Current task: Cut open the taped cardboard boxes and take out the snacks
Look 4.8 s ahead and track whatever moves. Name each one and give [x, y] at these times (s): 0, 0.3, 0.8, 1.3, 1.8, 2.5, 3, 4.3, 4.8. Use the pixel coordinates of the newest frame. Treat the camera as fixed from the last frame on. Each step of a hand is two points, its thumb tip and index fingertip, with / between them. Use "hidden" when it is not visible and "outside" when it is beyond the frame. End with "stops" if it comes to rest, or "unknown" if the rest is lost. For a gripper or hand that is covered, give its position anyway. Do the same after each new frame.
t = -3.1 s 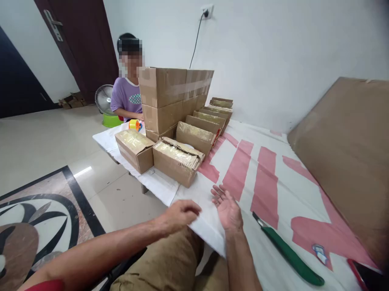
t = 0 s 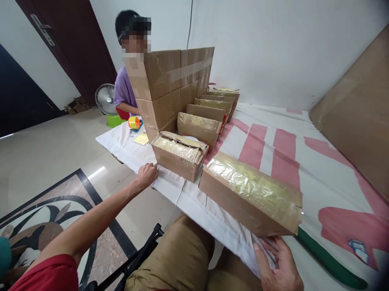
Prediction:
cardboard box with slit, ragged top: [179, 155] [179, 155] [179, 155] [179, 155] [179, 155] [179, 155] [179, 155] [182, 151] [190, 142]
small blue-and-white sticker: hidden hidden [197, 216] [277, 287] [388, 282] [377, 268] stops
left hand: [155, 172]/[156, 174] [153, 168]/[154, 172] [196, 215]/[192, 220] [252, 264]/[251, 267] [228, 232]/[228, 231] [218, 221]/[220, 219] [202, 189]/[199, 172] [194, 169]/[171, 153] [201, 158]/[180, 144]
right hand: [255, 242]/[265, 231] [257, 243]/[266, 231] [245, 261]/[239, 246] outside outside outside [266, 228]/[282, 209] [257, 229]/[263, 226] unknown

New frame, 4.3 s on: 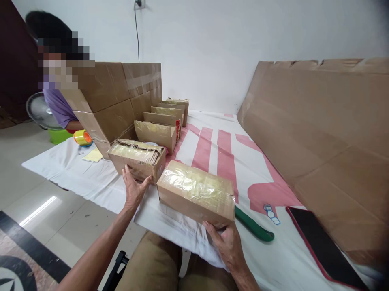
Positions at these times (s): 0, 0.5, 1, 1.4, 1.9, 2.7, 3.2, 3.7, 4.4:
taped cardboard box: [196, 194] [196, 194] [196, 194] [194, 192] [191, 213] [190, 211] [183, 215] [175, 213] [181, 214]
cardboard box with slit, ragged top: [137, 160] [145, 150] [149, 143] [146, 145] stops
green utility knife: [252, 225] [252, 225] [252, 225] [252, 225] [252, 225] [268, 215] [206, 202] [169, 190] [171, 191]
left hand: [151, 176]/[127, 164] [158, 163]/[136, 153] [161, 155]/[140, 147] [155, 167]/[151, 159] [153, 200]/[153, 184] [158, 193]/[161, 177] [162, 202]/[161, 166] [161, 203]/[158, 167] [162, 203]/[159, 168]

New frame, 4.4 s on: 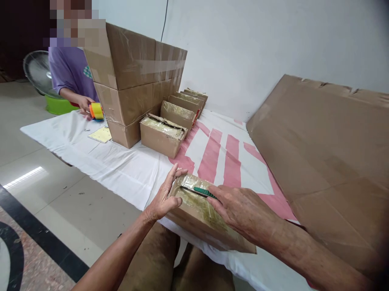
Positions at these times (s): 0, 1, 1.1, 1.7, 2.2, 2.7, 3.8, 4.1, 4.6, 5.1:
taped cardboard box: [205, 215] [210, 214] [209, 215] [210, 215] [214, 220] [208, 225] [225, 219] [225, 219] [225, 219] [213, 205]
green utility knife: [205, 192] [306, 230] [321, 236] [261, 244] stops
red snack packet: hidden hidden hidden hidden [228, 228] [228, 228] [228, 228] [228, 228] [228, 228] [197, 195]
left hand: [182, 199]/[179, 164] [180, 198]/[179, 167] [182, 197]/[182, 168] [179, 204]/[174, 186] [172, 209]/[173, 190] [163, 215]/[174, 218] [180, 266]/[203, 252] outside outside [197, 233]/[216, 234]

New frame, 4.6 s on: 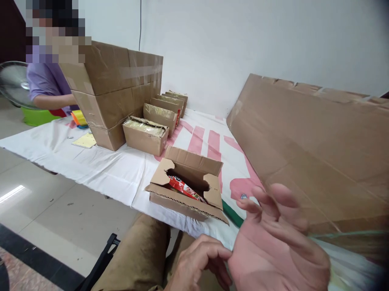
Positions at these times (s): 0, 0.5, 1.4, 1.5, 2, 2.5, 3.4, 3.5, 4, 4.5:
taped cardboard box: [187, 188] [188, 186] [190, 187] [190, 187] [190, 187] [190, 187] [190, 187] [190, 187] [190, 187] [196, 184]
red snack packet: [185, 189] [178, 182] [159, 192] [160, 195] [163, 125] [120, 134] [136, 147] stops
left hand: outside/[238, 271] [172, 208]/[187, 205] [162, 189]/[163, 173] [156, 195]/[160, 176] [111, 165]/[115, 146] [117, 146]/[113, 143] [139, 153]/[133, 148] [138, 156]/[134, 151] [151, 189]/[150, 171] [170, 174]/[166, 172]
right hand: [272, 245]/[260, 197] [185, 186]/[185, 189] [181, 232]/[178, 207] [207, 207]/[207, 178] [177, 153]/[181, 140] [136, 139]/[136, 129] [142, 143]/[146, 139] [148, 138]/[154, 136] [232, 214]/[235, 196] [212, 212]/[220, 188]

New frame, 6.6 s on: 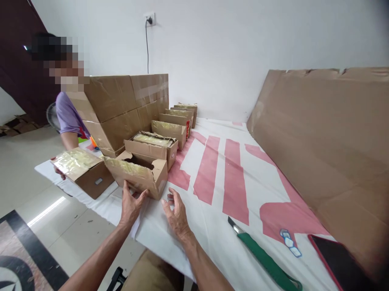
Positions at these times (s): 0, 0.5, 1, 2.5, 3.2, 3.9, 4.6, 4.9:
taped cardboard box with small label: [84, 171] [84, 171] [84, 171] [84, 171] [84, 171] [49, 213] [194, 217] [193, 216]
right hand: [164, 200]/[167, 188] [166, 200]/[168, 188] [167, 198]/[166, 191] [157, 186]/[159, 182] [110, 200]/[110, 192] [73, 251]/[85, 211] [218, 274]/[227, 252] [213, 264]/[221, 245]

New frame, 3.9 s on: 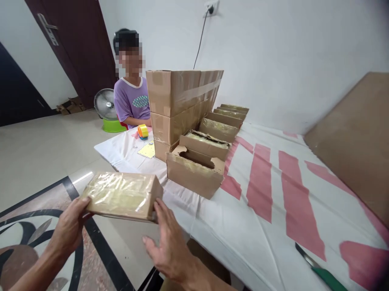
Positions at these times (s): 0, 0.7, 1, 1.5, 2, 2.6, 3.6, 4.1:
taped cardboard box with small label: [122, 196] [259, 238] [254, 235] [254, 236] [255, 241] [279, 266] [300, 279] [290, 281]
green utility knife: [322, 273] [322, 273] [322, 273] [322, 273] [322, 273] outside outside [291, 245]
left hand: [92, 195]/[94, 196] [217, 220]/[205, 204] [192, 189]/[178, 175] [192, 192]/[179, 178] [236, 240]/[223, 216] [244, 241]/[231, 213] [251, 236]/[249, 211] [243, 245]/[248, 218]
right hand: [148, 239]/[154, 203] outside outside/[301, 283] outside/[295, 285] outside outside outside [315, 260]/[290, 243]

